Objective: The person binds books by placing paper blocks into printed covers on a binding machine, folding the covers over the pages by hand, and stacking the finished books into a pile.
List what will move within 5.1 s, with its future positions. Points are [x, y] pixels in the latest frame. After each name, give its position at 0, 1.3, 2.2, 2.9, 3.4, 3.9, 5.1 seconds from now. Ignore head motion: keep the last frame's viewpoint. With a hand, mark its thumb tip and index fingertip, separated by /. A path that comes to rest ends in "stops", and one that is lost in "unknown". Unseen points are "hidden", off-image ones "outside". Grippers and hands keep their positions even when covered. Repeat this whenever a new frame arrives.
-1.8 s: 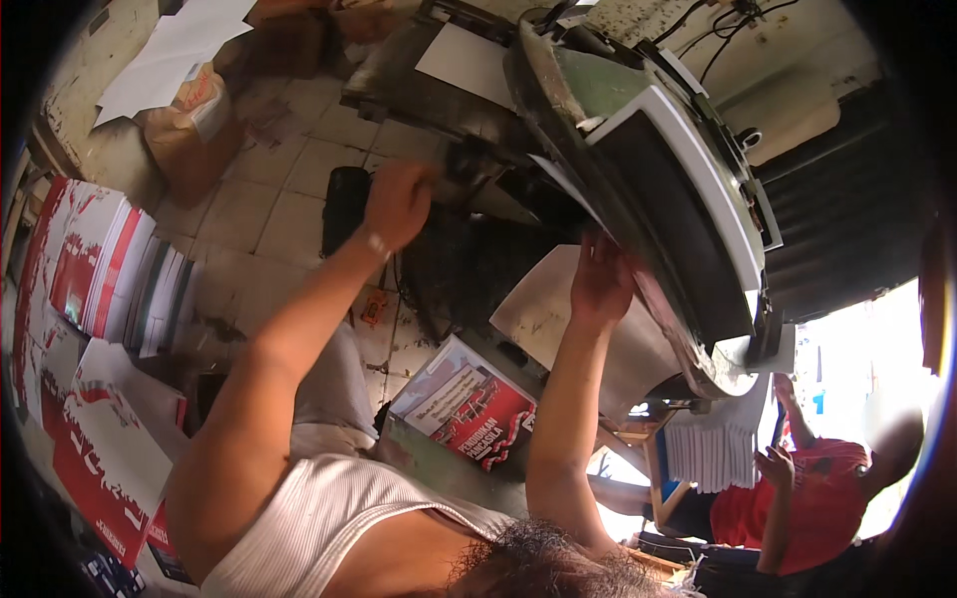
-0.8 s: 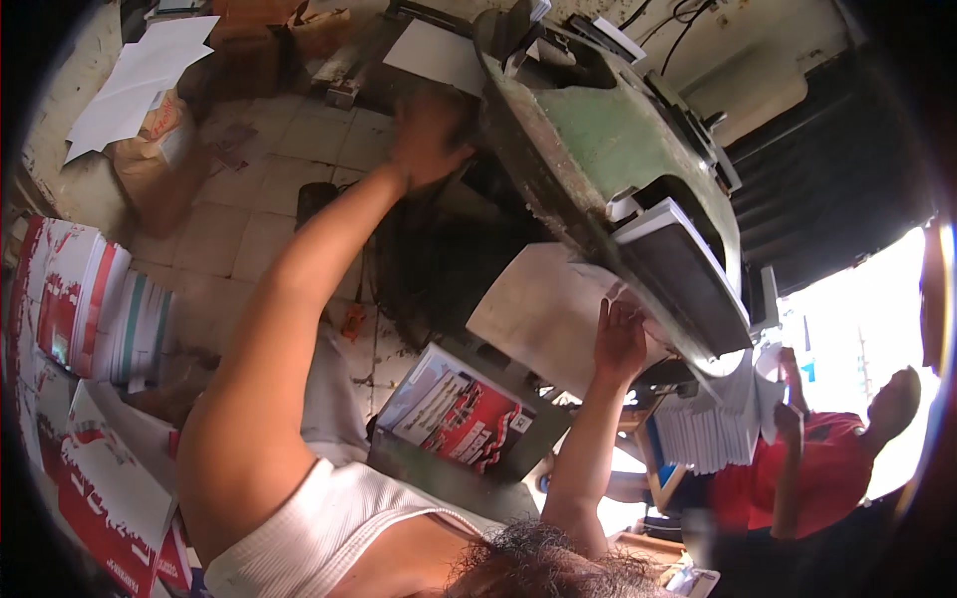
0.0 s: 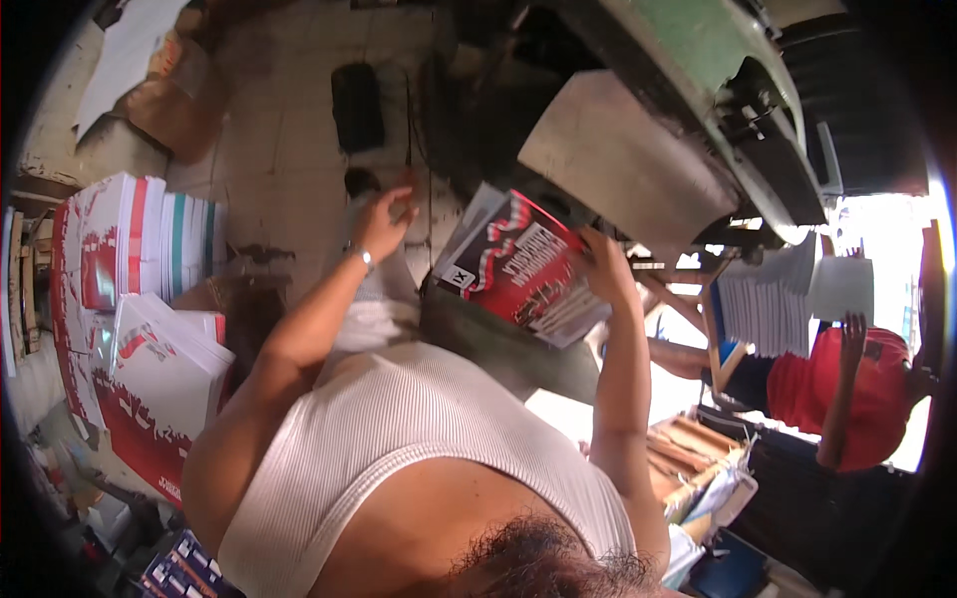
red-covered textbook: [531, 269] [465, 230] [442, 426] [442, 426] [442, 426] [442, 426] hidden
red-covered textbook: hidden [287, 31] [565, 247] [621, 350] [658, 220] [537, 221] [485, 311]
stack of red textbooks: [471, 239] [465, 225] [442, 426] [442, 426] [442, 426] [442, 426] [485, 311]
left hand: [415, 215]/[406, 197] [412, 181]/[407, 173] [472, 101]/[464, 74] [475, 143]/[462, 95] [392, 264]/[377, 235] [382, 203]/[370, 179] [458, 256]/[459, 242]
right hand: [570, 260]/[573, 239] [542, 201]/[550, 198] [609, 259]/[607, 233] [628, 341]/[624, 309] [656, 209]/[651, 190] [581, 209]/[581, 186] [562, 304]/[568, 299]

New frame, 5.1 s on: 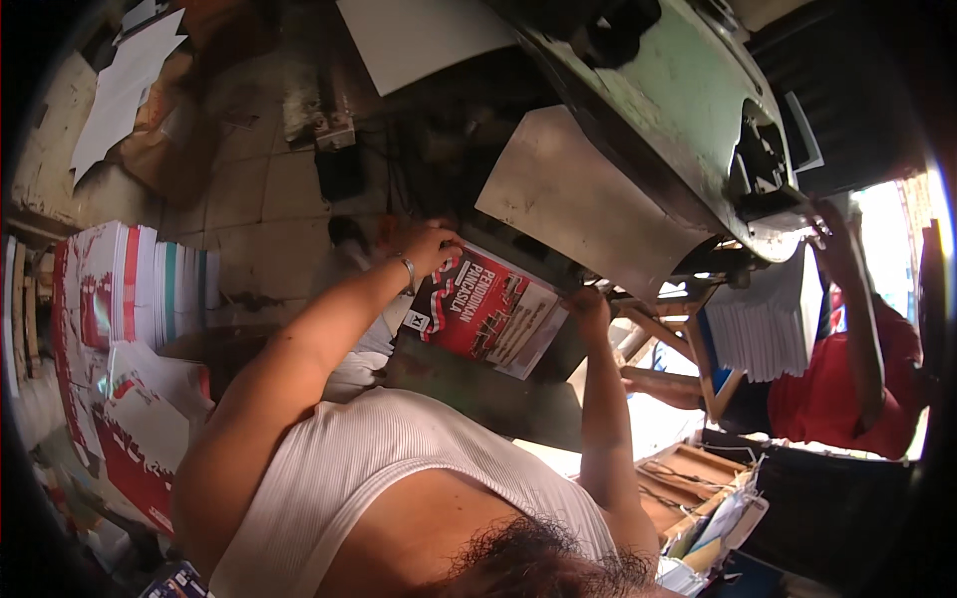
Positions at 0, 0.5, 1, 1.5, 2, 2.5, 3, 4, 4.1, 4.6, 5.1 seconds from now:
red-covered textbook: [486, 311] [466, 355] [452, 401] [452, 401] [452, 401] [452, 401] [452, 401] hidden hidden hidden hidden
red-covered textbook: [419, 36] [419, 36] [512, 124] [611, 253] [633, 343] [653, 353] [535, 341] [460, 224] [457, 221] [451, 217] [484, 330]
stack of red textbooks: [486, 311] [466, 355] [448, 407] [448, 407] [448, 407] [448, 407] [448, 407] [448, 407] [448, 407] [453, 210] [476, 207]
left hand: [459, 256]/[459, 242] [446, 304]/[435, 304] [456, 157]/[466, 147] [514, 100]/[510, 74] [510, 129]/[495, 93] [391, 293]/[387, 269] [385, 308]/[380, 287] [404, 172]/[405, 163] [395, 171]/[396, 162] [385, 182]/[365, 153] [407, 159]/[401, 131]
right hand: [563, 305]/[569, 299] [522, 371]/[529, 368] unknown

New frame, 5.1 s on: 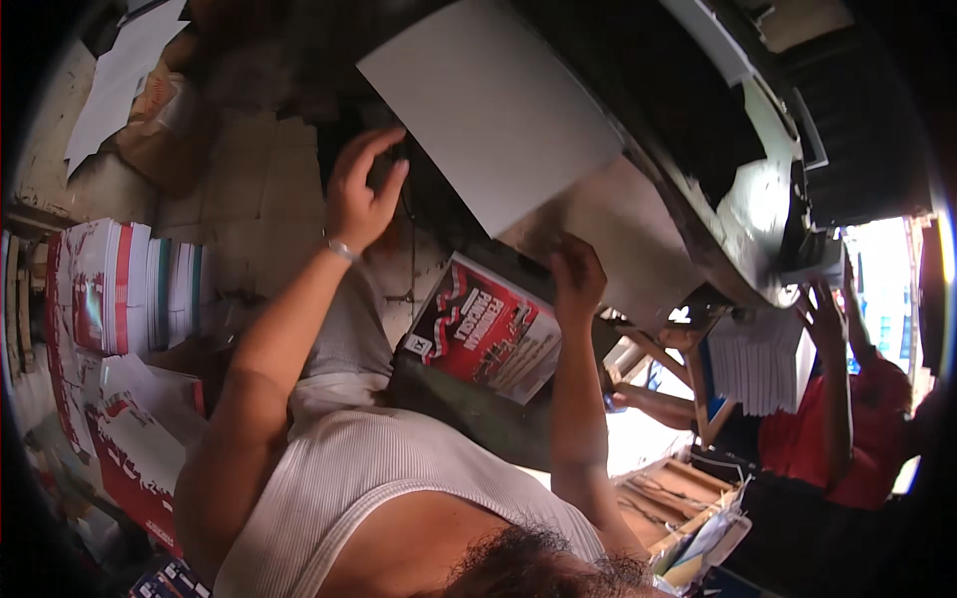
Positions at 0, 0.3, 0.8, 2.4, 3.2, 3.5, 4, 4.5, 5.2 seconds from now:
red-covered textbook: [483, 330] [483, 330] [483, 330] [450, 217] hidden hidden hidden hidden hidden
red-covered textbook: [490, 112] [525, 226] [606, 261] [525, 34] [482, 221] [458, 213] [493, 268] [465, 348] [465, 348]
red-covered textbook: hidden hidden hidden hidden [182, 46] [182, 46] [182, 46] [182, 46] [483, 76]
stack of red textbooks: [483, 330] [483, 330] [483, 330] [483, 330] [483, 330] [483, 330] [493, 262] [465, 348] [465, 348]
left hand: [404, 161]/[399, 132] [457, 79]/[460, 59] [494, 129]/[477, 91] [374, 243]/[379, 225] [422, 184]/[419, 160] [382, 183]/[381, 167] [426, 225]/[407, 211] [454, 242]/[440, 214] [478, 58]/[459, 23]
right hand: [551, 259]/[566, 237] [577, 236]/[570, 215] [621, 298]/[624, 275] [578, 27]/[579, 13] [485, 176]/[480, 162] [494, 161]/[497, 153] [568, 236]/[583, 224] [593, 318]/[615, 306] [658, 219]/[655, 200]

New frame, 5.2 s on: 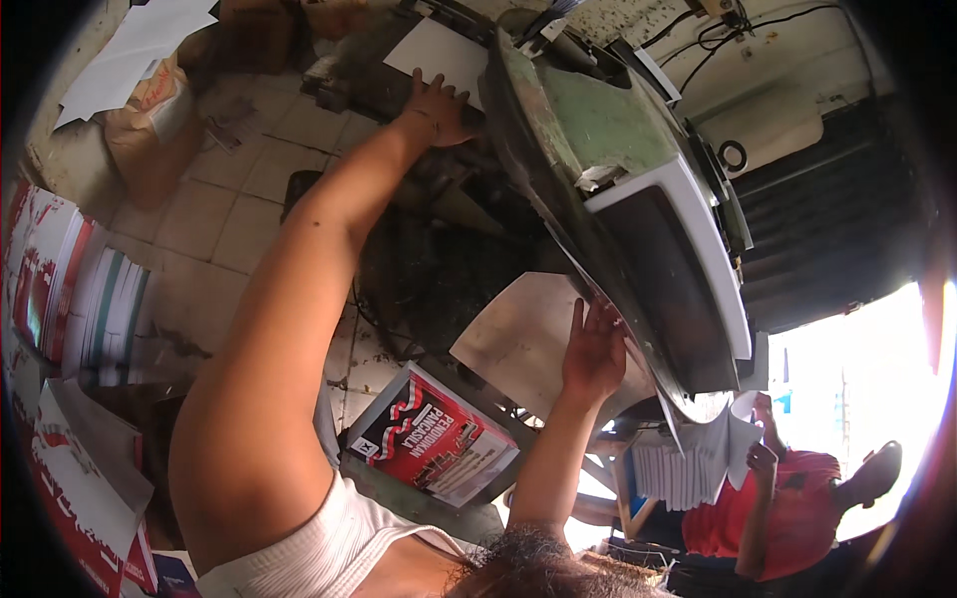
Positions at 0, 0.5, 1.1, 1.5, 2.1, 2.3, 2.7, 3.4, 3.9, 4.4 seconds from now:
red-covered textbook: [616, 321] [681, 430] [488, 446] [435, 459] [442, 451] [442, 449] [437, 445] stops
red-covered textbook: hidden hidden hidden hidden [495, 248] [495, 248] [495, 248] [506, 282] [584, 281] [593, 364]
left hand: [476, 136]/[465, 92] [447, 185]/[438, 135] [334, 387]/[329, 357] [416, 398]/[420, 371] [407, 390]/[412, 380] [407, 389]/[412, 380] [408, 395]/[396, 368] [420, 174]/[429, 159] [485, 138]/[469, 102] [464, 198]/[459, 142]
right hand: [628, 331]/[628, 312] [647, 365]/[646, 339] [528, 433]/[531, 417] [458, 433]/[468, 414] [494, 447]/[498, 444] [505, 453]/[512, 449] [502, 456]/[511, 451] [547, 335]/[545, 309] [610, 301]/[607, 279] [648, 364]/[643, 323]

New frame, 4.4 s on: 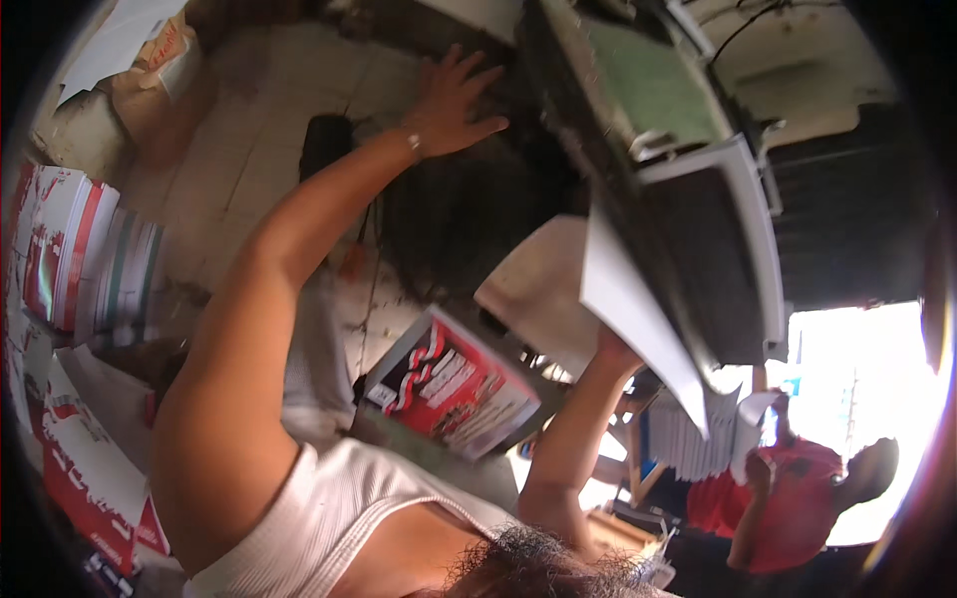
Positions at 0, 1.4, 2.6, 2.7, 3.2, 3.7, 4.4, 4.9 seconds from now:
red-covered textbook: [636, 314] [587, 322] [473, 384] stops
red-covered textbook: hidden outside outside outside outside outside [589, 335] [619, 315]
stack of red textbooks: [452, 386] [467, 393] [294, 477] [225, 464] [68, 472] [81, 459] stops
left hand: [498, 129]/[493, 72] [432, 399]/[433, 331] outside [155, 591]/outside [121, 567]/[103, 567] [104, 469]/[79, 400] [499, 42]/[495, 19] [425, 133]/[428, 99]
right hand: [680, 320]/[679, 276] [572, 358]/[580, 352] [429, 329]/[344, 333] [378, 320]/[322, 310] [38, 367]/[43, 293] [413, 289]/[429, 225] [639, 342]/[641, 311] [586, 336]/[594, 326]

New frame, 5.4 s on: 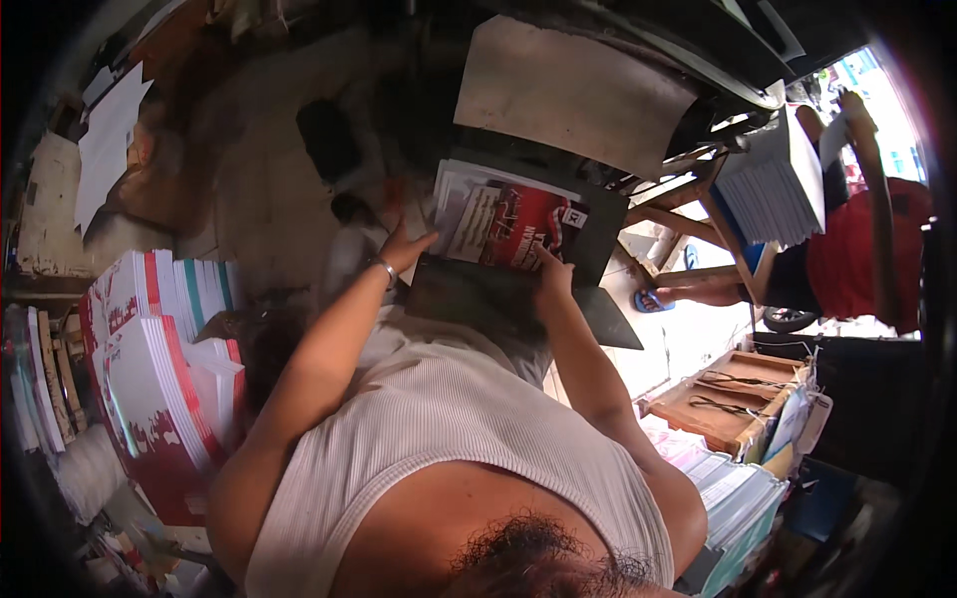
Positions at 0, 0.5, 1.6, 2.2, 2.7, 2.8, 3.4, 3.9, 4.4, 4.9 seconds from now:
red-covered textbook: [511, 221] [500, 216] [500, 221] [486, 215] [486, 215] [486, 215] [486, 215] [486, 215] hidden hidden
red-covered textbook: hidden outside outside [529, 51] [597, 33] [609, 42] [648, 86] [545, 172] [502, 232] [495, 227]
left hand: [433, 235]/[407, 213] [436, 254]/[426, 242] [459, 258]/[448, 246] [337, 20]/[339, 8] outside outside [417, 181]/[401, 161] [433, 221]/[411, 203] [445, 258]/[431, 254] [441, 257]/[430, 234]
right hand: [542, 241]/[549, 243] [535, 259]/[567, 249] [552, 263]/[551, 217] [544, 25]/[519, 5] [600, 22]/[583, 4] [606, 27]/[581, 3] [660, 61]/[643, 38] [543, 219]/[546, 214] [549, 261]/[567, 257] [464, 250]/[463, 209]

